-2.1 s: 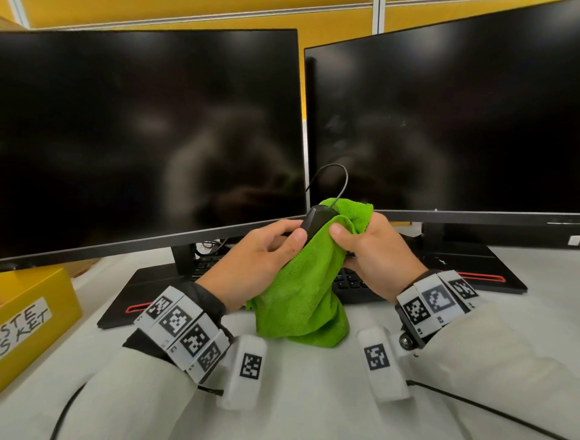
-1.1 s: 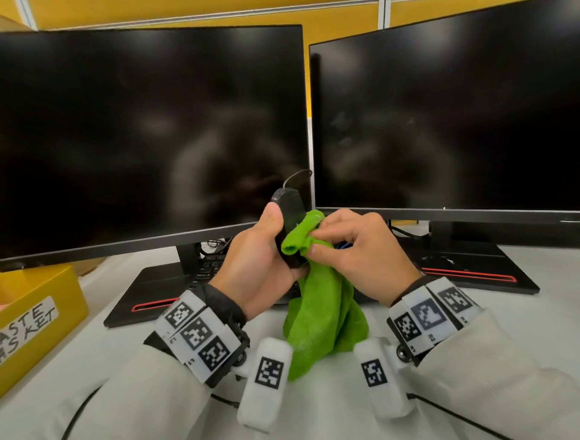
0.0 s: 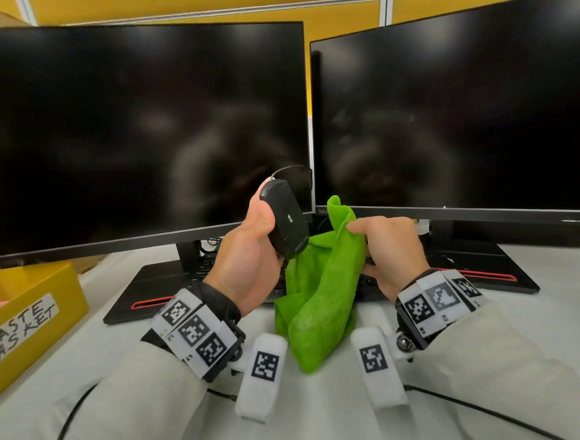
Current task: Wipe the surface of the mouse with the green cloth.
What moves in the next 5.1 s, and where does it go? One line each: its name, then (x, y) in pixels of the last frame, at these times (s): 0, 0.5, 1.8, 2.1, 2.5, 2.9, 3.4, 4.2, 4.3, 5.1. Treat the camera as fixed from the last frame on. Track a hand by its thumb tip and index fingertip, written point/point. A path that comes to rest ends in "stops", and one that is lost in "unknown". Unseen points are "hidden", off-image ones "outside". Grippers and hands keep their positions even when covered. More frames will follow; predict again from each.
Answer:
black wired mouse: (287, 218) (296, 209) (314, 214) (313, 214) (312, 218) (312, 220) (311, 221) (312, 221) (306, 221) (320, 222)
green cloth: (323, 281) (311, 292) (314, 293) (315, 295) (317, 293) (315, 301) (315, 302) (313, 301) (312, 302) (309, 309)
left hand: (266, 203)/(280, 187) (288, 204)/(286, 171) (300, 213)/(310, 182) (298, 214)/(302, 180) (298, 215)/(302, 186) (295, 215)/(307, 196) (293, 215)/(307, 194) (298, 212)/(320, 199) (284, 212)/(318, 203) (306, 220)/(311, 188)
right hand: (348, 227)/(345, 233) (314, 250)/(303, 242) (310, 244)/(303, 225) (309, 253)/(303, 224) (319, 247)/(311, 230) (309, 254)/(311, 229) (310, 251)/(313, 233) (294, 271)/(305, 230) (304, 261)/(305, 227) (291, 265)/(305, 221)

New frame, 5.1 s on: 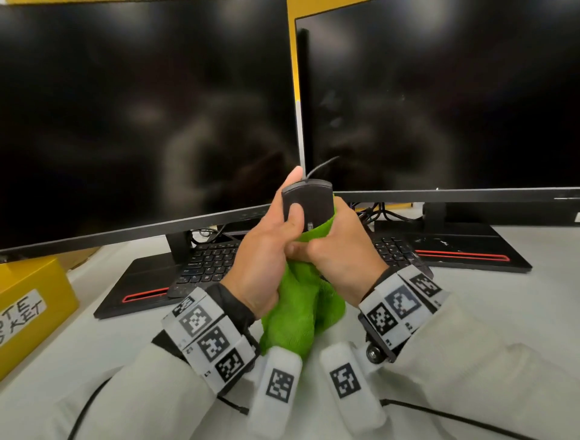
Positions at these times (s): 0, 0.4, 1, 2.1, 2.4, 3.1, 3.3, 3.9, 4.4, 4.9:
black wired mouse: (310, 207) (294, 203) (287, 203) (299, 216) (301, 215) (306, 217) (304, 217) (304, 218) stops
green cloth: (301, 295) (308, 272) (310, 270) (323, 275) (325, 275) (328, 274) stops
left hand: (295, 205)/(299, 172) (285, 208)/(292, 197) (287, 207)/(277, 199) (315, 228)/(306, 198) (315, 233)/(302, 209) (323, 235)/(303, 215) (320, 236)/(302, 214) (321, 238)/(301, 218) (323, 239)/(302, 220) (311, 232)/(297, 210)
right hand: (281, 252)/(295, 206) (315, 238)/(304, 207) (322, 211)/(310, 200) (318, 223)/(310, 202) (320, 216)/(309, 206) (320, 210)/(312, 205) (321, 216)/(311, 208) (323, 215)/(314, 206) (324, 213)/(314, 204) (347, 207)/(344, 211)

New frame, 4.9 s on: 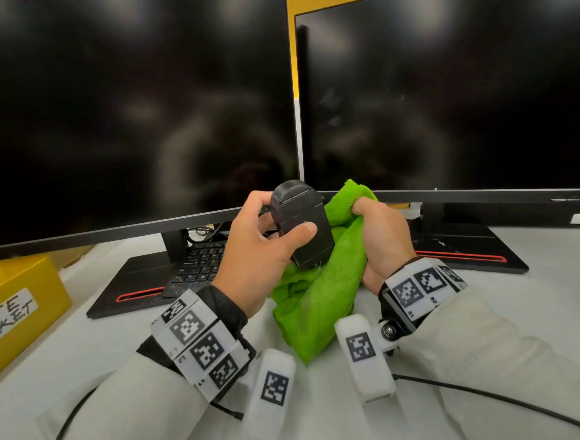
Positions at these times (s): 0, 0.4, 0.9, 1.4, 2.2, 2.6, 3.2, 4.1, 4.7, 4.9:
black wired mouse: (302, 221) (296, 221) (283, 214) (269, 210) (278, 202) (294, 206) (282, 182) (294, 222) (281, 196) (273, 184)
green cloth: (328, 277) (326, 277) (320, 281) (316, 287) (313, 283) (312, 292) (306, 291) (307, 301) (305, 289) (304, 292)
left hand: (309, 231)/(295, 209) (306, 225)/(295, 203) (290, 212)/(284, 199) (280, 208)/(269, 204) (286, 209)/(266, 190) (300, 207)/(289, 185) (279, 191)/(264, 161) (293, 210)/(294, 178) (300, 216)/(282, 166) (288, 205)/(277, 177)
right hand: (346, 206)/(342, 210) (344, 187)/(317, 198) (318, 228)/(306, 203) (301, 248)/(301, 219) (327, 222)/(304, 227) (320, 219)/(292, 220) (325, 253)/(283, 231) (322, 262)/(282, 227) (324, 258)/(287, 229) (324, 259)/(286, 230)

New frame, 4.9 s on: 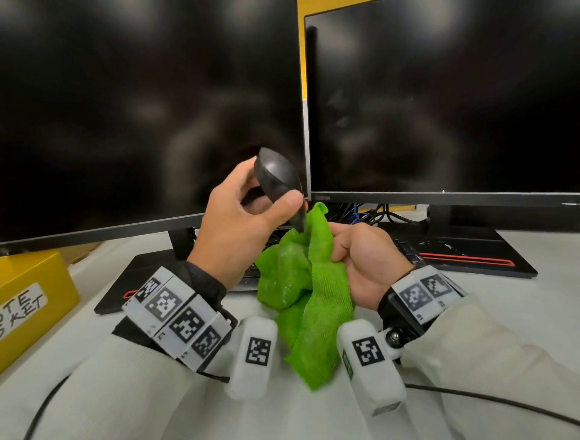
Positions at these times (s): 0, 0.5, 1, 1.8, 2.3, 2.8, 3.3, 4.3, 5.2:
black wired mouse: (281, 184) (280, 183) (271, 195) (269, 201) (283, 203) (294, 215) (293, 218) (254, 195) (259, 193)
green cloth: (310, 292) (310, 290) (313, 283) (318, 286) (311, 273) (324, 273) (321, 276) (333, 278) (339, 300)
left hand: (295, 205)/(285, 177) (293, 194)/(281, 156) (262, 184)/(271, 184) (243, 177)/(277, 198) (279, 201)/(287, 196) (306, 235)/(301, 203) (312, 241)/(297, 204) (269, 219)/(248, 179) (276, 214)/(252, 176)
right hand: (330, 260)/(292, 230) (331, 256)/(293, 229) (336, 249)/(301, 215) (339, 216)/(309, 222) (321, 219)/(313, 195) (329, 204)/(315, 185) (335, 206)/(329, 205) (364, 241)/(340, 233) (337, 216)/(347, 188)

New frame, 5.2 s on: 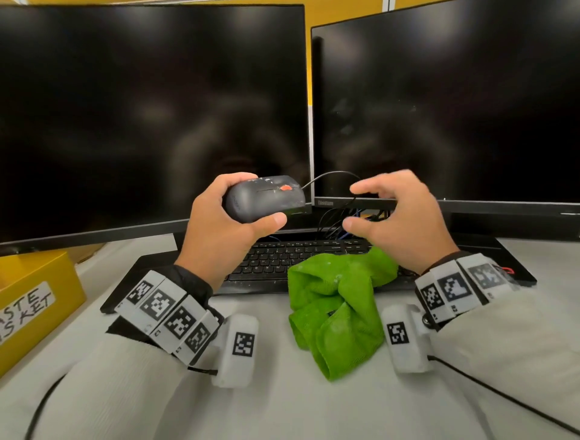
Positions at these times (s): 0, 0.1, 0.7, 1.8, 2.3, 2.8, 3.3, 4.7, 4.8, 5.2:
black wired mouse: (265, 198) (264, 198) (270, 213) (270, 210) (278, 213) (280, 219) (282, 217) (291, 239) stops
green cloth: (339, 304) (339, 304) (317, 311) (305, 267) (307, 262) (305, 275) (305, 275) (320, 274) (315, 279) (317, 274)
left hand: (281, 219)/(258, 182) (280, 219)/(257, 182) (286, 231)/(262, 199) (300, 239)/(265, 200) (305, 245)/(278, 201) (305, 251)/(283, 209) (301, 254)/(281, 203) (310, 273)/(301, 222) (309, 267)/(293, 216) (307, 267)/(288, 218)
right hand: (340, 222)/(350, 194) (334, 222)/(337, 212) (323, 316)/(307, 311) (324, 216)/(300, 199) (320, 204)/(309, 192) (322, 222)/(310, 207) (335, 205)/(316, 199) (319, 222)/(308, 206) (304, 227)/(298, 206) (318, 219)/(307, 212)

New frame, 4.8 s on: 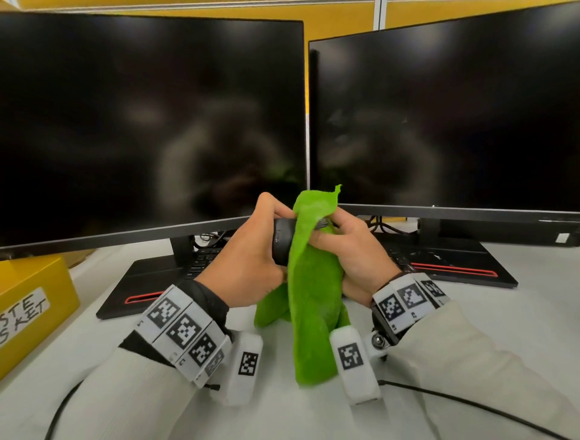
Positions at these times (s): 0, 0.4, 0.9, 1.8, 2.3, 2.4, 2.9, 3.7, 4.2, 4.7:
black wired mouse: (284, 241) (288, 242) (280, 213) (287, 234) (292, 234) (294, 234) (298, 229) (294, 229) (286, 224) (288, 227)
green cloth: (314, 283) (315, 278) (328, 261) (310, 282) (312, 282) (314, 283) (322, 277) (321, 280) (310, 275) (309, 277)
left hand: (307, 271)/(292, 222) (306, 271)/(287, 224) (296, 243)/(256, 201) (313, 266)/(288, 241) (313, 263)/(288, 240) (314, 263)/(288, 239) (312, 261)/(286, 234) (308, 264)/(286, 233) (285, 256)/(274, 223) (293, 258)/(280, 232)
right hand: (303, 233)/(297, 212) (316, 225)/(305, 218) (344, 201)/(309, 208) (294, 232)/(310, 216) (301, 231)/(316, 216) (305, 230)/(317, 216) (320, 223)/(318, 212) (317, 230)/(321, 209) (330, 223)/(311, 202) (317, 227)/(322, 206)

